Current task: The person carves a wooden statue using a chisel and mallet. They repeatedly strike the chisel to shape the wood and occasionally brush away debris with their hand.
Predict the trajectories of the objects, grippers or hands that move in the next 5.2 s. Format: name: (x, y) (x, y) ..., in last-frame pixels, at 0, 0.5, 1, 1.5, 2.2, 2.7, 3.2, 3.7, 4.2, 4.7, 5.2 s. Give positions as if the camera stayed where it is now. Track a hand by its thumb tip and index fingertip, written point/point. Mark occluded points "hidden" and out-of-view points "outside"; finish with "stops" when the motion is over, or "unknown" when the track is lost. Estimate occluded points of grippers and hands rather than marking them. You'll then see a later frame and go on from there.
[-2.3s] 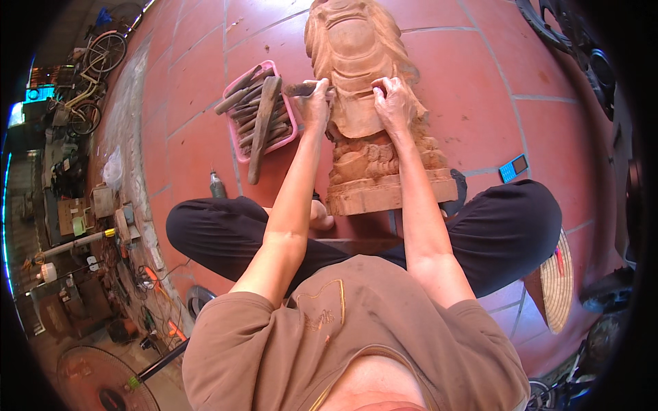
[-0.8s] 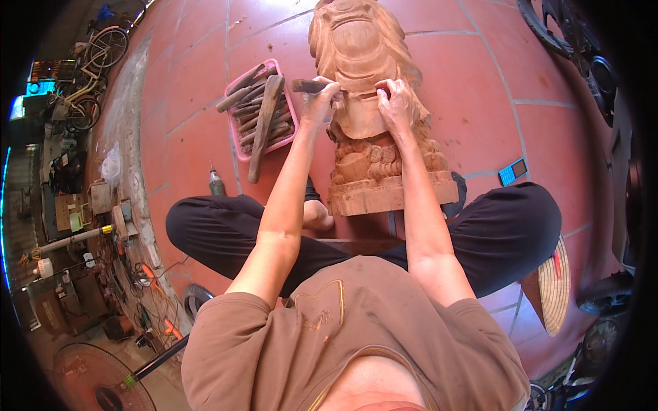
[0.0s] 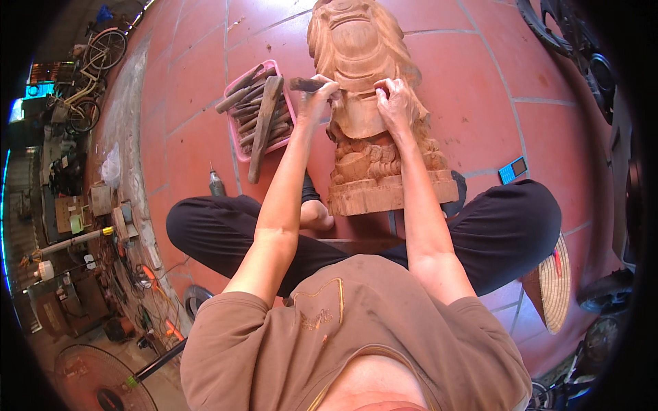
wooden-handled carving chisel: (315, 86) (315, 89) (320, 89) (325, 86) (327, 90) (329, 86) (326, 83) (330, 86) (334, 85) (340, 80) (335, 72)
left hand: (334, 83)/(333, 86) (336, 83)/(335, 87) (342, 84)/(339, 87) (345, 84)/(344, 88) (347, 84)/(346, 89) (349, 82)/(347, 88) (348, 77)/(348, 83) (349, 78)/(347, 85) (352, 79)/(350, 85) (356, 79)/(353, 85) (358, 72)/(356, 80)
right hand: (378, 89)/(377, 85) (377, 90)/(377, 86) (377, 89)/(376, 86) (378, 89)/(377, 86) (383, 89)/(380, 84) (390, 88)/(388, 79) (395, 94)/(388, 79) stops

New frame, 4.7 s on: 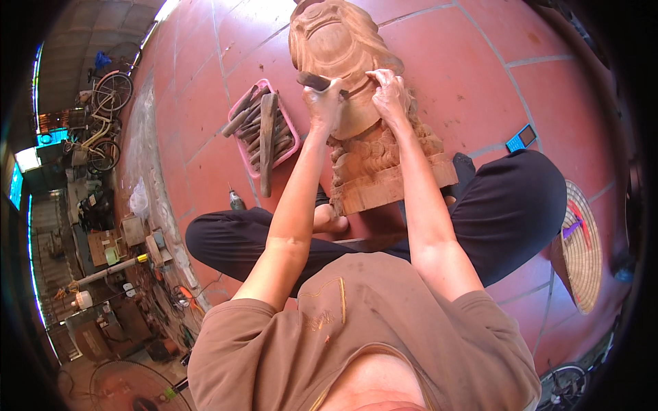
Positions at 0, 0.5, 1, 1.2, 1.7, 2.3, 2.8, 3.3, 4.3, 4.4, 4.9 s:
wooden-handled carving chisel: (322, 84) (315, 78) (319, 80) (324, 83) (332, 80) (330, 83) (311, 87) (309, 90) (305, 92) (304, 94) (268, 113)
left hand: (337, 80)/(336, 86) (336, 74)/(336, 81) (336, 72)/(335, 79) (338, 78)/(337, 84) (347, 73)/(343, 80) (344, 76)/(339, 83) (330, 76)/(329, 85) (329, 78)/(329, 84) (328, 83)/(327, 89) (326, 84)/(325, 90) (285, 97)/(285, 101)
right hand: (379, 86)/(367, 74) (379, 85)/(367, 74) (378, 86)/(366, 74) (380, 86)/(367, 74) (379, 85)/(368, 74) (378, 84)/(366, 73) (380, 85)/(368, 74) (379, 86)/(367, 74) (386, 86)/(384, 72) (381, 86)/(382, 73) (318, 144)/(319, 129)

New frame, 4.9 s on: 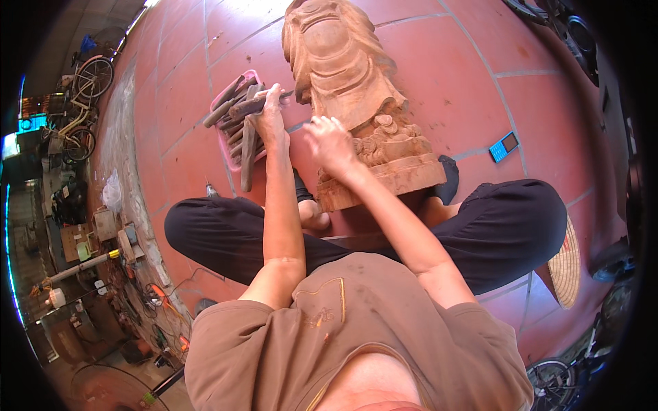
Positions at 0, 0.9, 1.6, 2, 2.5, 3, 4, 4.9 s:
wooden-handled carving chisel: (259, 103) (275, 107) (295, 99) (313, 96) (316, 107) (311, 109) stops
left hand: (278, 88)/(277, 92) (290, 93)/(289, 97) (313, 86)/(313, 89) (334, 86)/(332, 93) (333, 94)/(332, 101) (327, 101)/(327, 106) (324, 90)/(323, 96) (328, 91)/(328, 99)
right hand: (307, 138)/(309, 123) (335, 104)/(342, 90) (375, 88)/(374, 81) (372, 88)/(373, 81) (373, 88)/(374, 82) (376, 88)/(375, 82) (367, 87)/(373, 81) (368, 87)/(374, 82)

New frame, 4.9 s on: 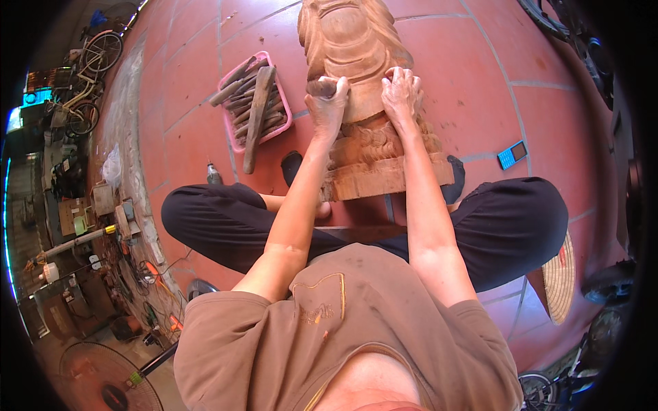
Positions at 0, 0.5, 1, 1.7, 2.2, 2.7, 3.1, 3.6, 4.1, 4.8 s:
wooden-handled carving chisel: (324, 89) (292, 93) (310, 90) (304, 89) (310, 95) (305, 96) (302, 91) (296, 90) (301, 90) (295, 89)
left hand: (344, 78)/(343, 87) (304, 80)/(306, 82) (323, 81)/(323, 83) (319, 82)/(321, 84) (325, 89)/(327, 92) (322, 88)/(325, 93) (316, 79)/(317, 79) (310, 78)/(314, 78) (314, 80)/(317, 81) (308, 75)/(310, 74)

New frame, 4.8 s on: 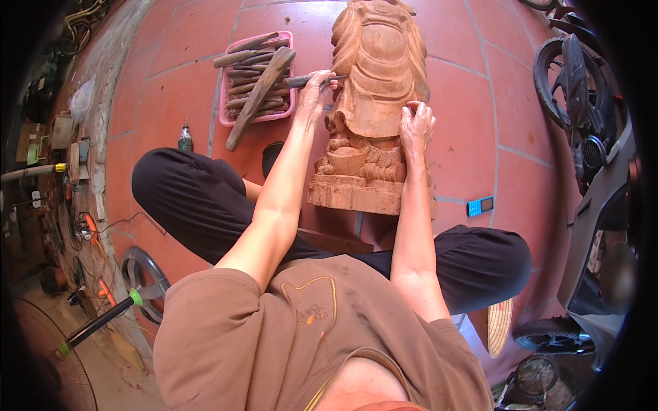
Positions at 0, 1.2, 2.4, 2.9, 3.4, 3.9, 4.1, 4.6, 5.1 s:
wooden-handled carving chisel: (309, 81) (313, 84) (334, 70) (330, 80) (337, 82) (337, 82) (335, 67) (335, 64) (330, 63)
left hand: (328, 73)/(330, 73) (334, 79)/(336, 79) (345, 74)/(339, 79) (346, 82)/(342, 86) (352, 86)/(346, 92) (350, 87)/(342, 95) (350, 76)/(343, 81) stops

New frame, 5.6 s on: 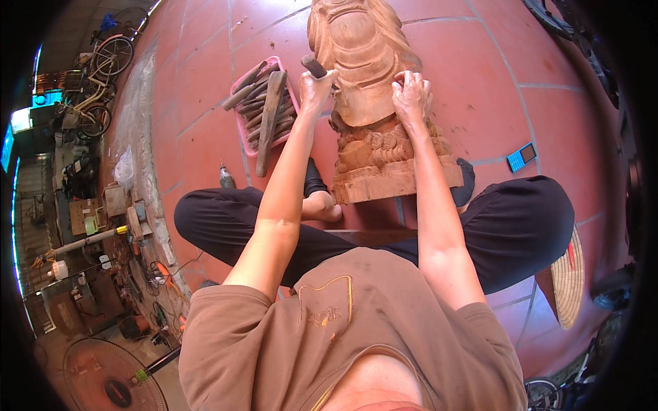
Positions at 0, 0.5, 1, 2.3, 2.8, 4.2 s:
wooden-handled carving chisel: (318, 70) (317, 72) (319, 79) (315, 77) (322, 80) (331, 82)
left hand: (335, 73)/(332, 85) (335, 76)/(331, 85) (337, 79)/(334, 86) (334, 77)/(331, 83) (337, 81)/(334, 85) (344, 91)/(339, 95)

